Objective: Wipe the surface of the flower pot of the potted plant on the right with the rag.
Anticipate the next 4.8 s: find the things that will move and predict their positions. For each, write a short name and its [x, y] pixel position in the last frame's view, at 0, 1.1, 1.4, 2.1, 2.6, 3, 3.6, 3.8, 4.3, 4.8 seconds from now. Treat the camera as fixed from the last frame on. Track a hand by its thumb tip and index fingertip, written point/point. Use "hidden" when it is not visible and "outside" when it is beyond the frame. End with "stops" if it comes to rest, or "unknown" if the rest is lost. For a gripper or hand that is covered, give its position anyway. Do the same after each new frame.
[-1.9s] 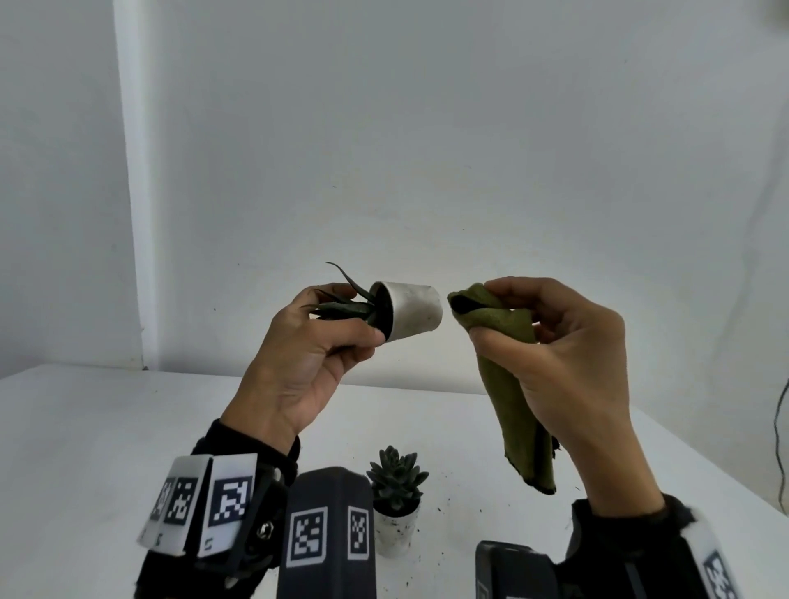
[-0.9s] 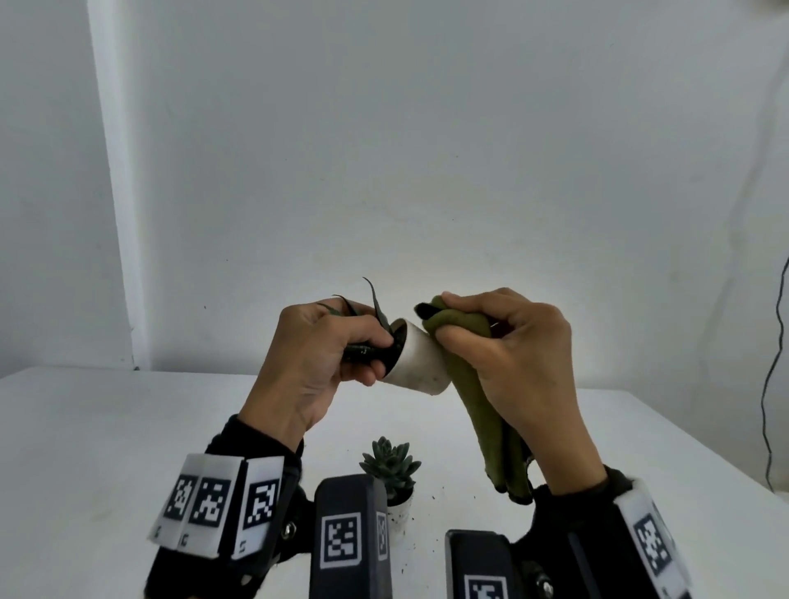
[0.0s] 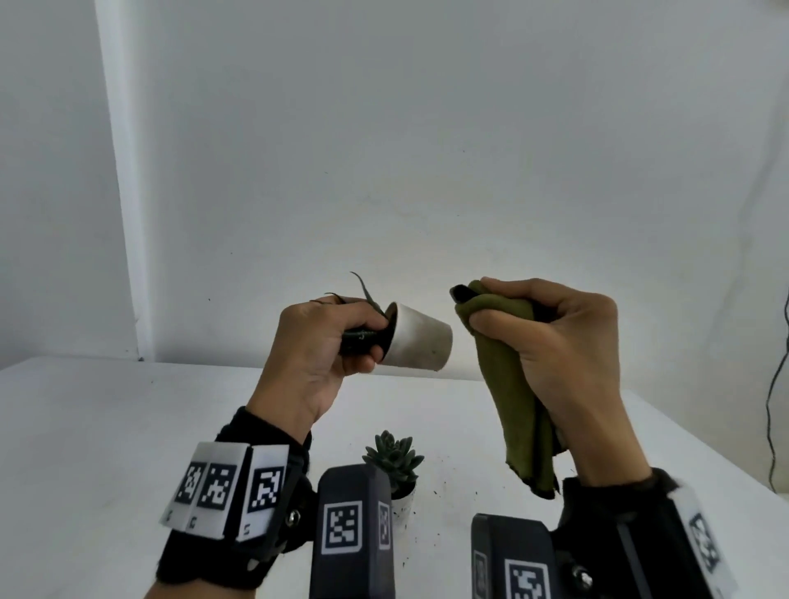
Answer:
spiky succulent in white pot: [399, 335] [392, 326] [406, 336] [389, 324] [385, 327] [385, 329] [387, 327] [387, 323] [402, 329] [399, 315]
olive green rag: [510, 380] [491, 387] [495, 385] [493, 384] [486, 348] [463, 375] [467, 369] [451, 371] [476, 366] [444, 365]
left hand: [381, 324]/[378, 321] [369, 316]/[365, 307] [379, 322]/[381, 314] [367, 311]/[367, 309] [366, 315]/[360, 312] [368, 318]/[361, 314] [370, 316]/[362, 313] [370, 312]/[362, 312] [386, 319]/[378, 313] [395, 310]/[390, 311]
right hand: [475, 315]/[479, 284] [451, 322]/[448, 292] [463, 321]/[468, 296] [488, 291]/[482, 308] [476, 299]/[499, 271] [427, 326]/[434, 301] [450, 306]/[452, 284] [435, 316]/[433, 281] [464, 301]/[470, 275] [429, 308]/[431, 271]

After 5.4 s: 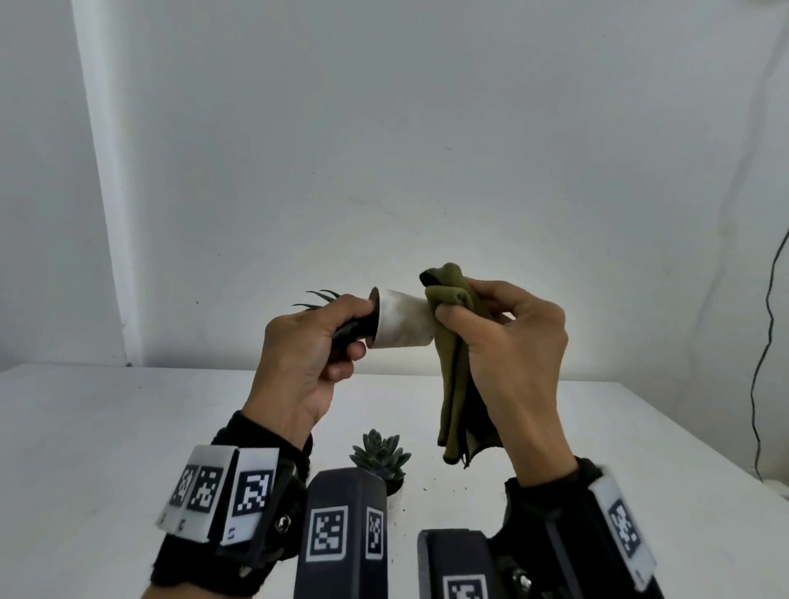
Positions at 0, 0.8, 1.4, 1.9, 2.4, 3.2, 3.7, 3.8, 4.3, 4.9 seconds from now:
spiky succulent in white pot: [383, 319] [370, 310] [375, 318] [386, 318] [375, 300] [384, 309] [387, 310] [387, 311] [388, 333] [400, 339]
olive green rag: [459, 363] [475, 355] [436, 366] [456, 362] [473, 350] [469, 356] [476, 354] [475, 354] [430, 371] [458, 373]
left hand: [370, 307]/[357, 319] [359, 296]/[349, 308] [368, 300]/[355, 311] [382, 301]/[371, 315] [362, 284]/[353, 295] [376, 293]/[360, 296] [374, 314]/[371, 303] [374, 313]/[369, 306] [385, 327]/[376, 321] [389, 334]/[369, 328]
right hand: [443, 303]/[450, 273] [458, 295]/[468, 268] [415, 314]/[412, 277] [438, 309]/[438, 272] [459, 290]/[456, 295] [452, 295]/[454, 301] [454, 290]/[457, 294] [452, 290]/[456, 294] [404, 323]/[393, 295] [438, 314]/[438, 313]

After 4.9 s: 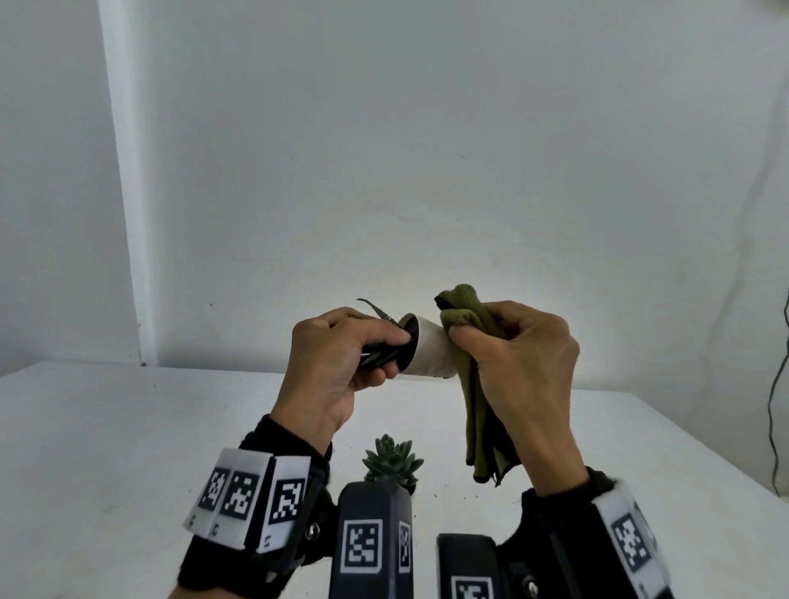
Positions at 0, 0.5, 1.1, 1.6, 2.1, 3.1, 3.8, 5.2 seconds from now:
spiky succulent in white pot: [415, 345] [401, 336] [413, 326] [411, 331] [412, 327] [402, 319] [408, 344] [410, 328]
olive green rag: [473, 380] [450, 382] [485, 374] [462, 377] [470, 375] [463, 363] [450, 380] [464, 380]
left hand: [405, 340]/[385, 333] [396, 339]/[370, 328] [401, 324]/[392, 315] [402, 326]/[393, 323] [404, 321]/[390, 318] [395, 313]/[384, 315] [406, 333]/[400, 330] [399, 323]/[393, 323]
right hand: [455, 320]/[454, 320] [427, 322]/[426, 313] [465, 310]/[473, 298] [435, 318]/[440, 304] [455, 314]/[456, 292] [441, 308]/[450, 291] [419, 331]/[415, 305] [434, 319]/[443, 308]

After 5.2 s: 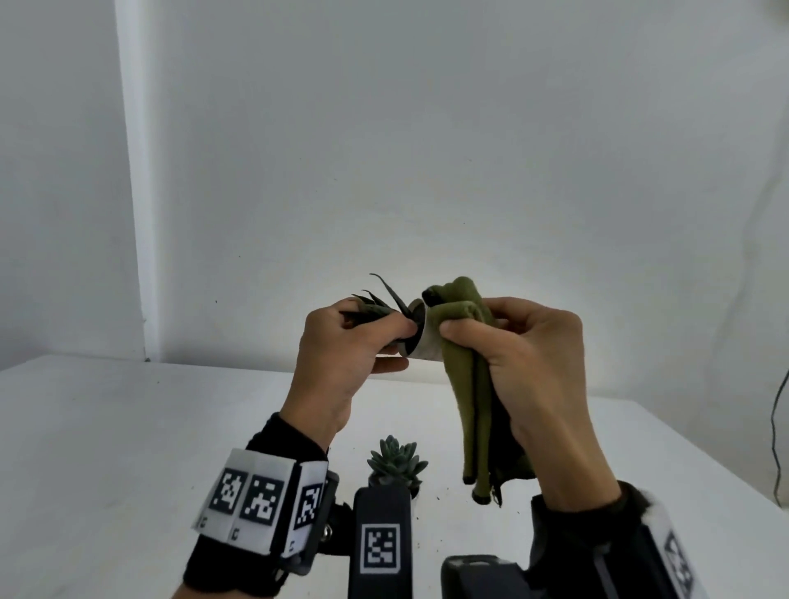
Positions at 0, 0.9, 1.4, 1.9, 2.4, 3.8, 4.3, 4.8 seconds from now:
spiky succulent in white pot: [418, 330] [429, 344] [439, 341] [417, 337] [421, 338] [423, 316] [422, 311] [411, 316]
olive green rag: [472, 383] [497, 384] [511, 377] [501, 366] [462, 377] [502, 366] stops
left hand: [407, 325]/[400, 325] [428, 337]/[413, 340] [435, 339]/[421, 328] [403, 328]/[391, 318] [409, 332]/[403, 316] [388, 329]/[395, 294] [419, 314]/[378, 266] [408, 306]/[390, 268]
right hand: [443, 322]/[453, 311] [461, 317]/[471, 309] [498, 306]/[518, 296] [496, 317]/[500, 312] [449, 318]/[459, 312] [496, 305]/[499, 309] [502, 300]/[506, 302] [490, 303]/[501, 304]

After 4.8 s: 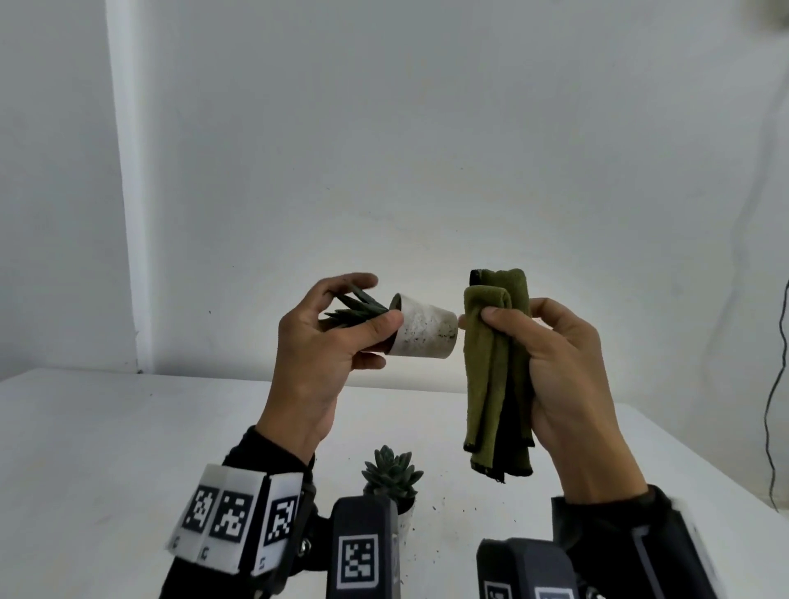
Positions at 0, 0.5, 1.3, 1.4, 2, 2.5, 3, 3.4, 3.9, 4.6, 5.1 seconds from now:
spiky succulent in white pot: [403, 326] [412, 339] [409, 336] [402, 338] [411, 333] [416, 342] [411, 338] [405, 330] [398, 317] [409, 338] [416, 337]
olive green rag: [498, 372] [473, 381] [474, 378] [461, 381] [458, 380] [458, 387] [450, 382] [504, 360] [490, 366] [464, 377] [492, 374]
left hand: [400, 317]/[382, 278] [411, 328]/[400, 315] [406, 320]/[394, 313] [398, 318]/[385, 311] [408, 327]/[400, 310] [417, 337]/[404, 322] [417, 332]/[403, 315] [395, 321]/[385, 308] [385, 310]/[376, 303] [408, 327]/[391, 326] [410, 330]/[398, 325]
right hand: [481, 312]/[493, 313] [455, 336]/[449, 316] [454, 331]/[454, 308] [440, 336]/[440, 315] [435, 328]/[442, 295] [448, 334]/[445, 308] [435, 333]/[432, 304] [496, 305]/[497, 312] [483, 308]/[478, 303] [448, 330]/[445, 314] [471, 318]/[474, 305]

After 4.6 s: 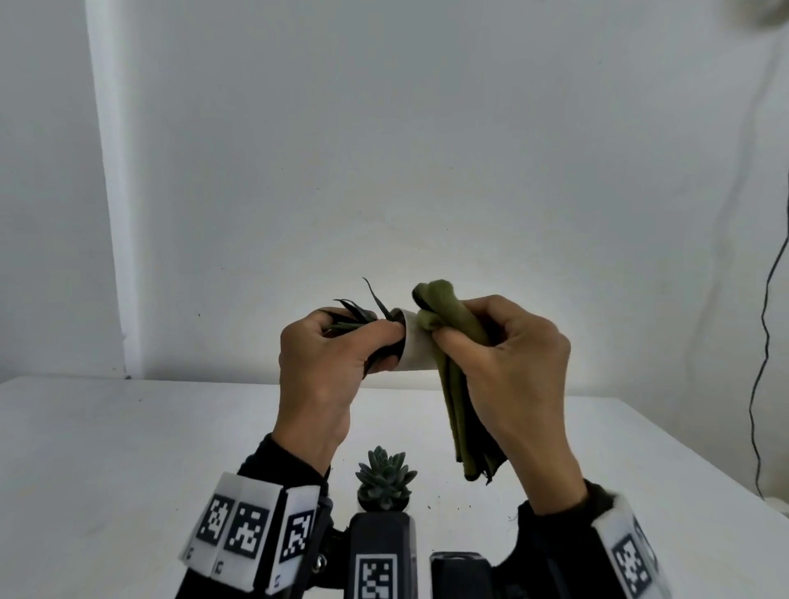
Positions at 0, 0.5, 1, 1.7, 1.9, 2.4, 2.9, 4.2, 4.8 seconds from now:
olive green rag: [456, 377] [483, 372] [482, 364] [436, 386] [451, 393] [439, 386] [453, 387] [464, 382] [493, 365]
left hand: [399, 327]/[383, 327] [402, 331]/[389, 326] [398, 326]/[386, 321] [400, 331]/[384, 328] [401, 334]/[385, 331] [401, 332]/[384, 325] [387, 330]/[374, 328] [392, 330]/[379, 326] [371, 325]/[371, 324]
right hand: [439, 330]/[436, 314] [462, 318]/[465, 304] [463, 313]/[475, 307] [418, 342]/[422, 331] [432, 341]/[439, 338] [417, 336]/[423, 325] [440, 335]/[448, 329] [443, 338]/[438, 315] [478, 300]/[462, 303]

